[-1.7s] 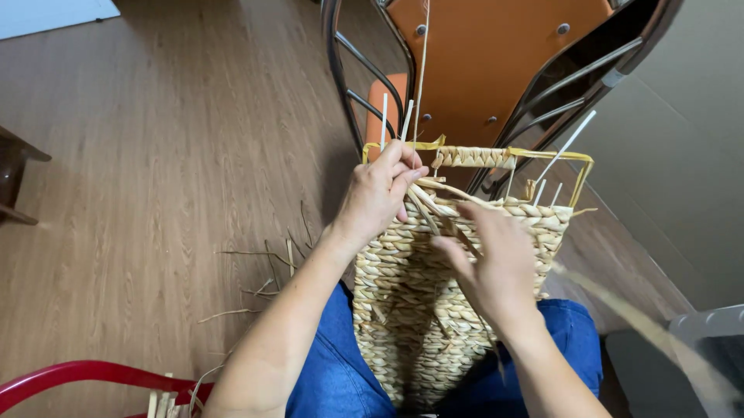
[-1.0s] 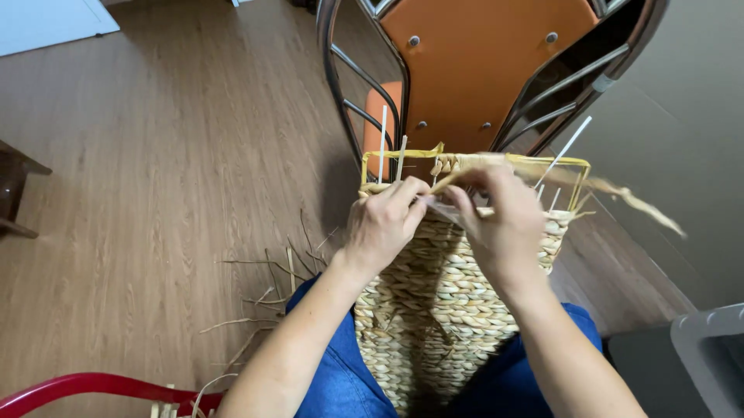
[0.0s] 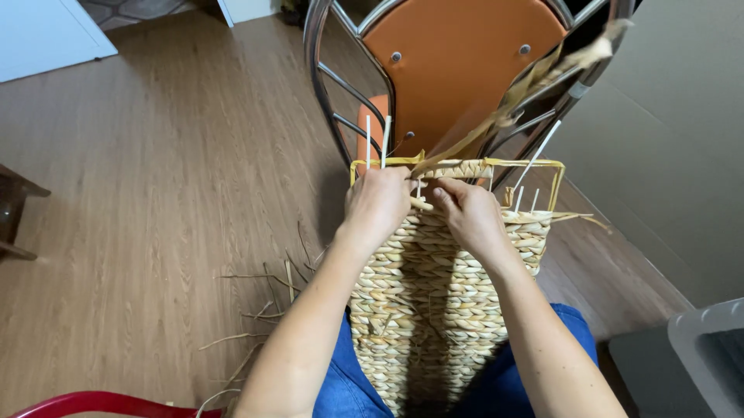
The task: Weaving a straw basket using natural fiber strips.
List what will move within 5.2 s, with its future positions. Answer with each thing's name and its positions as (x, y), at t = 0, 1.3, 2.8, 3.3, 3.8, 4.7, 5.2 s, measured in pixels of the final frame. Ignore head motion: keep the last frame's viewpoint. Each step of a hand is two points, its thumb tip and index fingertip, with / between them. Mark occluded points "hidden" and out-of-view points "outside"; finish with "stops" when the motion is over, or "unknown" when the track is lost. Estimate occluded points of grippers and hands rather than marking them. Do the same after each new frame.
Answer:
straw strip with a knobbly tip: (511, 104) (366, 108) (471, 185) (538, 183) (270, 160) (468, 304) (420, 261)
thin tapered straw strip: (552, 216) (542, 211) (487, 250) (461, 238) (470, 248) (536, 262) (501, 223)
left hand: (408, 181)/(405, 185) (413, 189)/(411, 180) (410, 185)/(402, 176) (400, 199)/(403, 187) (408, 181)/(412, 181) (411, 212)/(420, 194) (413, 171)/(400, 166)
right hand: (436, 189)/(434, 181) (436, 181)/(437, 185) (474, 200)/(470, 193) (552, 180)/(562, 174) (493, 184)/(493, 164) (429, 192)/(425, 180) (432, 192)/(426, 176)

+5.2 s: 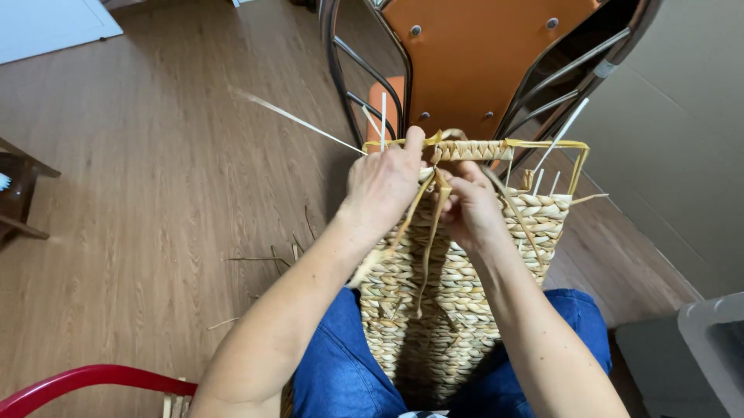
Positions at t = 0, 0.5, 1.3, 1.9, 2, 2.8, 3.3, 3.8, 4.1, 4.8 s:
straw strip with a knobbly tip: (429, 246) (438, 245) (420, 259) (456, 246) (476, 243) (322, 121) (294, 211) (330, 184) (333, 185) (309, 197)
thin tapered straw strip: (511, 209) (508, 196) (300, 252) (370, 298) (364, 300) (382, 276) (390, 290) (320, 177) (327, 168) (340, 146)
left hand: (424, 154)/(412, 149) (424, 189)/(414, 176) (310, 246)/(311, 266) (410, 167)/(408, 165) (419, 171)/(410, 169) (386, 179)/(374, 143) (374, 191)/(364, 179) (384, 192)/(403, 167) (379, 187)/(383, 173) (403, 156)/(404, 154)
right hand: (442, 177)/(436, 161) (438, 180)/(440, 167) (422, 182)/(415, 164) (425, 163)/(428, 152) (424, 160)/(427, 152) (413, 172)/(414, 158) (414, 161)/(424, 154) (441, 161)/(439, 151) (429, 169)/(430, 155) (411, 160)/(412, 154)

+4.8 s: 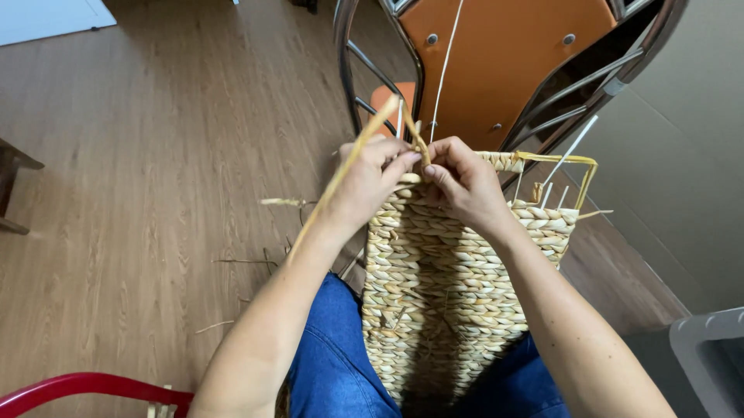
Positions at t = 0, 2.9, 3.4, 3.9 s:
straw strip with a knobbly tip: (320, 201) (336, 179) stops
thin tapered straw strip: (355, 151) (379, 245) stops

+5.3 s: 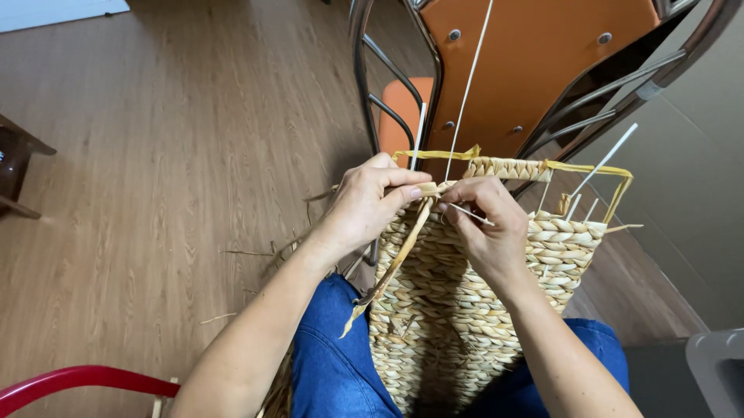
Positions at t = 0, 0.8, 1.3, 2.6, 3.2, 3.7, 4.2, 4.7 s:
thin tapered straw strip: (395, 262) (348, 205) (314, 163) (299, 190) (343, 209) (322, 162) (302, 201) (362, 222)
long wide straw strip: (389, 189) (382, 202) hidden hidden (268, 188) (292, 109) (364, 118) (301, 45)
left hand: (419, 192)/(423, 174) (397, 201)/(405, 179) (424, 201)/(393, 192) (403, 211)/(381, 173) (384, 178)/(376, 167) (394, 202)/(385, 195) (360, 148)/(359, 143) (391, 164)/(408, 154)
right hand: (444, 204)/(452, 198) (434, 158)/(439, 155) (416, 172)/(420, 162) (413, 167)/(419, 158) (398, 185)/(395, 164) (403, 166)/(407, 154) (413, 201)/(400, 162) (411, 195)/(412, 180)

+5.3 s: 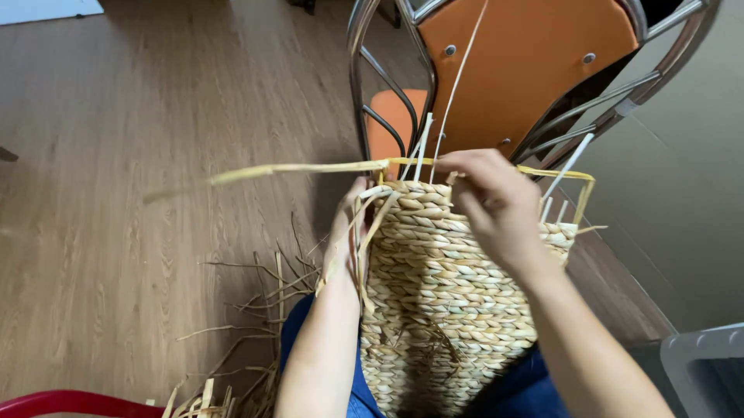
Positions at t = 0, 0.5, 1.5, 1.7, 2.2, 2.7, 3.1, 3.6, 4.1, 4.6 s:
woven straw basket: (456, 288) (453, 284) (458, 290) (459, 289) (462, 293) (467, 294) (471, 293) (474, 292) (475, 298) (477, 300)
thin tapered straw strip: (356, 238) (351, 243) (351, 255) (351, 255) (320, 245) (313, 210) (402, 151) (475, 130) hidden hidden
long wide straw strip: (279, 170) (516, 173) (242, 197) (191, 191) (179, 99) (176, 163) (317, 190) (354, 196) (373, 183) (329, 169)
left hand: (364, 171)/(388, 172) (360, 171)/(380, 169) (178, 189)/(217, 179) (334, 327)/(344, 319) (382, 210)/(374, 195) (376, 190)/(389, 187) (398, 182)/(414, 182) (399, 191)/(411, 185) (396, 186)/(418, 181) (383, 181)/(400, 185)
right hand: (459, 183)/(440, 167) (450, 144)/(437, 141) (366, 187)/(360, 175) (370, 196)/(369, 189) (358, 174)/(358, 158) (362, 186)/(354, 173) (426, 186)/(414, 169) (437, 199)/(429, 181) (443, 199)/(417, 175) (423, 194)/(424, 176)

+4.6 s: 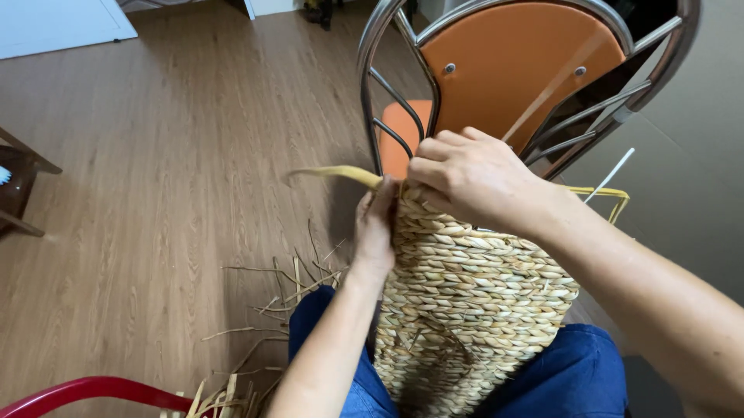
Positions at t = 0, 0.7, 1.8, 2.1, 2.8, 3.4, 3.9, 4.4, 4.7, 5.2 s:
thin tapered straw strip: hidden (472, 148) (404, 282) (433, 263) (439, 243) (487, 163) (507, 189) hidden hidden hidden
long wide straw strip: (337, 172) (322, 303) (363, 239) (557, 217) (563, 233) (599, 255) (580, 301) (506, 255) stops
left hand: (387, 183)/(403, 187) (384, 204)/(386, 184) (410, 167)/(414, 164) (419, 179)/(428, 173) (416, 160)/(420, 162) (435, 183)/(431, 173) (433, 182)/(433, 176) (433, 166)/(441, 160) (410, 170)/(420, 176) (393, 202)/(386, 180)
right hand: (422, 194)/(422, 177) (412, 219)/(422, 210) (419, 212)/(411, 197) (493, 201)/(497, 171) (441, 241)/(434, 184) (479, 175)/(470, 156) (438, 201)/(437, 186) (464, 195)/(471, 189) (466, 192)/(474, 187) (469, 191)/(479, 189)

